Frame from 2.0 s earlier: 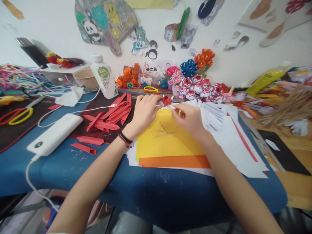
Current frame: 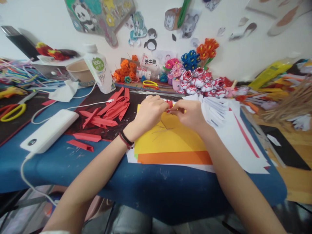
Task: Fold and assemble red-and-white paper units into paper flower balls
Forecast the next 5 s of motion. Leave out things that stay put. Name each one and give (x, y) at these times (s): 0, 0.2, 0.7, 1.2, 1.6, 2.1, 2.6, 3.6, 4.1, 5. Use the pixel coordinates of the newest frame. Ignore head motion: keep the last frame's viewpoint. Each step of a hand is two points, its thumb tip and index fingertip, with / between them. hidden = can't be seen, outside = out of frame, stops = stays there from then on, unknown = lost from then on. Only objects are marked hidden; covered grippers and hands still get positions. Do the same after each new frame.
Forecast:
left hand: (165, 105)/(164, 110) (169, 108)/(166, 111) (170, 110)/(164, 113) (169, 111)/(166, 115) (171, 110)/(166, 116) (170, 108)/(166, 114) (171, 109)/(169, 112) (172, 109)/(169, 113) (170, 106)/(165, 111) (164, 103)/(162, 111)
right hand: (174, 110)/(172, 114) (173, 111)/(171, 115) (170, 107)/(173, 108) (174, 103)/(176, 106) (177, 103)/(179, 107) (177, 105)/(180, 108) (172, 102)/(172, 94) (172, 102)/(171, 95) (176, 100)/(174, 90) (170, 109)/(170, 108)

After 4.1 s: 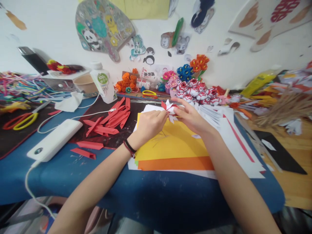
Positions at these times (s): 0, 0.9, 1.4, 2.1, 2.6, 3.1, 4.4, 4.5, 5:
left hand: (168, 115)/(163, 119) (163, 112)/(161, 119) (163, 112)/(160, 119) (162, 108)/(155, 115) (168, 114)/(166, 114) (168, 114)/(166, 114) (166, 116)/(164, 120) (166, 116)/(164, 119) (168, 115)/(167, 117)
right hand: (173, 109)/(171, 100) (168, 117)/(168, 116) (167, 118)/(167, 117) (174, 112)/(172, 116) (173, 113)/(171, 117) (173, 113)/(172, 117) (171, 117)/(170, 123) (172, 117)/(170, 123) (174, 117)/(172, 121)

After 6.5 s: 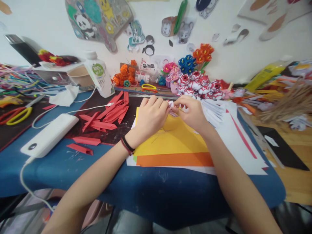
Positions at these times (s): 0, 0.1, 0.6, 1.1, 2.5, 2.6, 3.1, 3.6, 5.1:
red-and-white folded paper flower: (172, 108) (172, 109) (171, 108) (173, 107) (167, 101) (167, 101) (167, 103) (168, 105) (169, 109)
left hand: (170, 107)/(164, 110) (168, 107)/(164, 111) (168, 110)/(166, 115) (171, 112)/(167, 116) (161, 102)/(159, 105) (162, 103)/(160, 106) (163, 103)/(162, 97) (168, 106)/(168, 105) (166, 109)/(165, 109)
right hand: (171, 106)/(174, 110) (171, 105)/(174, 110) (173, 105)/(174, 109) (176, 103)/(178, 108) (171, 106)/(173, 103) (172, 105)/(172, 103) (176, 104)/(173, 108) (174, 107)/(172, 111) (171, 110)/(172, 113)

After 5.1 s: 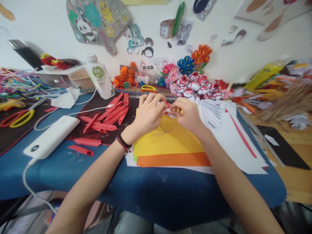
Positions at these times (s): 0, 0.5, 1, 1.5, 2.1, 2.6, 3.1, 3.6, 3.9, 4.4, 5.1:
red-and-white folded paper flower: (168, 109) (167, 110) (167, 110) (170, 111) (168, 105) (171, 104) (170, 107) (169, 108) (170, 106) (169, 108) (169, 110)
left hand: (165, 110)/(165, 110) (164, 109)/(164, 110) (165, 108)/(164, 109) (168, 106)/(167, 107) (166, 109)/(164, 112) (167, 109)/(164, 114) (167, 106)/(160, 104) (165, 112)/(160, 118) (166, 112)/(161, 116) (178, 118)/(164, 119) (167, 117)/(165, 121)
right hand: (170, 111)/(171, 113) (169, 111)/(169, 111) (163, 113)/(169, 114) (166, 111)/(176, 114) (169, 104)/(172, 105) (174, 105)/(176, 107) (175, 107)/(174, 111) (176, 106)/(176, 110) (178, 106)/(179, 108) (175, 107)/(175, 109) (175, 108)/(174, 110)

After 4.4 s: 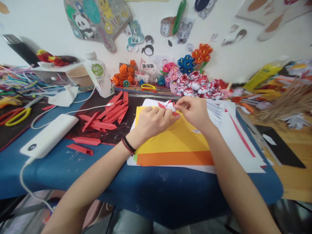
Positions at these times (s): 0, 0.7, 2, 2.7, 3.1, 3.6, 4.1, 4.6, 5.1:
left hand: (179, 117)/(164, 118) (167, 116)/(165, 120) (162, 103)/(163, 113) (163, 106)/(163, 116) (163, 107)/(162, 116) (169, 106)/(167, 105) (164, 107)/(164, 108) (169, 108)/(167, 110) (165, 110)/(165, 113)
right hand: (175, 106)/(176, 108) (175, 107)/(175, 109) (172, 105)/(173, 105) (173, 104)/(172, 106) (175, 105)/(169, 105) (174, 106)/(171, 109) (171, 108)/(171, 113) (172, 111)/(169, 113) (173, 113)/(170, 116)

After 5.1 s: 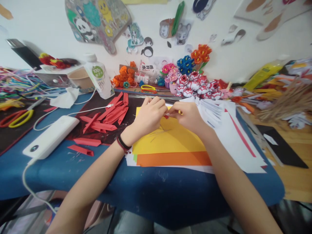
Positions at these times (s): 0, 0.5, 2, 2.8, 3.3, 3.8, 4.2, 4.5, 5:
red-and-white folded paper flower: (167, 112) (168, 110) (167, 105) (170, 107) (168, 101) (171, 99) (169, 100) stops
left hand: (164, 111)/(164, 114) (167, 110)/(166, 113) (167, 108)/(163, 111) (166, 108)/(164, 111) (164, 104)/(162, 108) (166, 104)/(163, 106) (164, 107)/(162, 108) (162, 107)/(162, 112) (163, 106)/(162, 111)
right hand: (172, 113)/(169, 117) (173, 110)/(171, 111) (169, 104)/(171, 109) (172, 105)/(172, 111) (174, 103)/(173, 106) stops

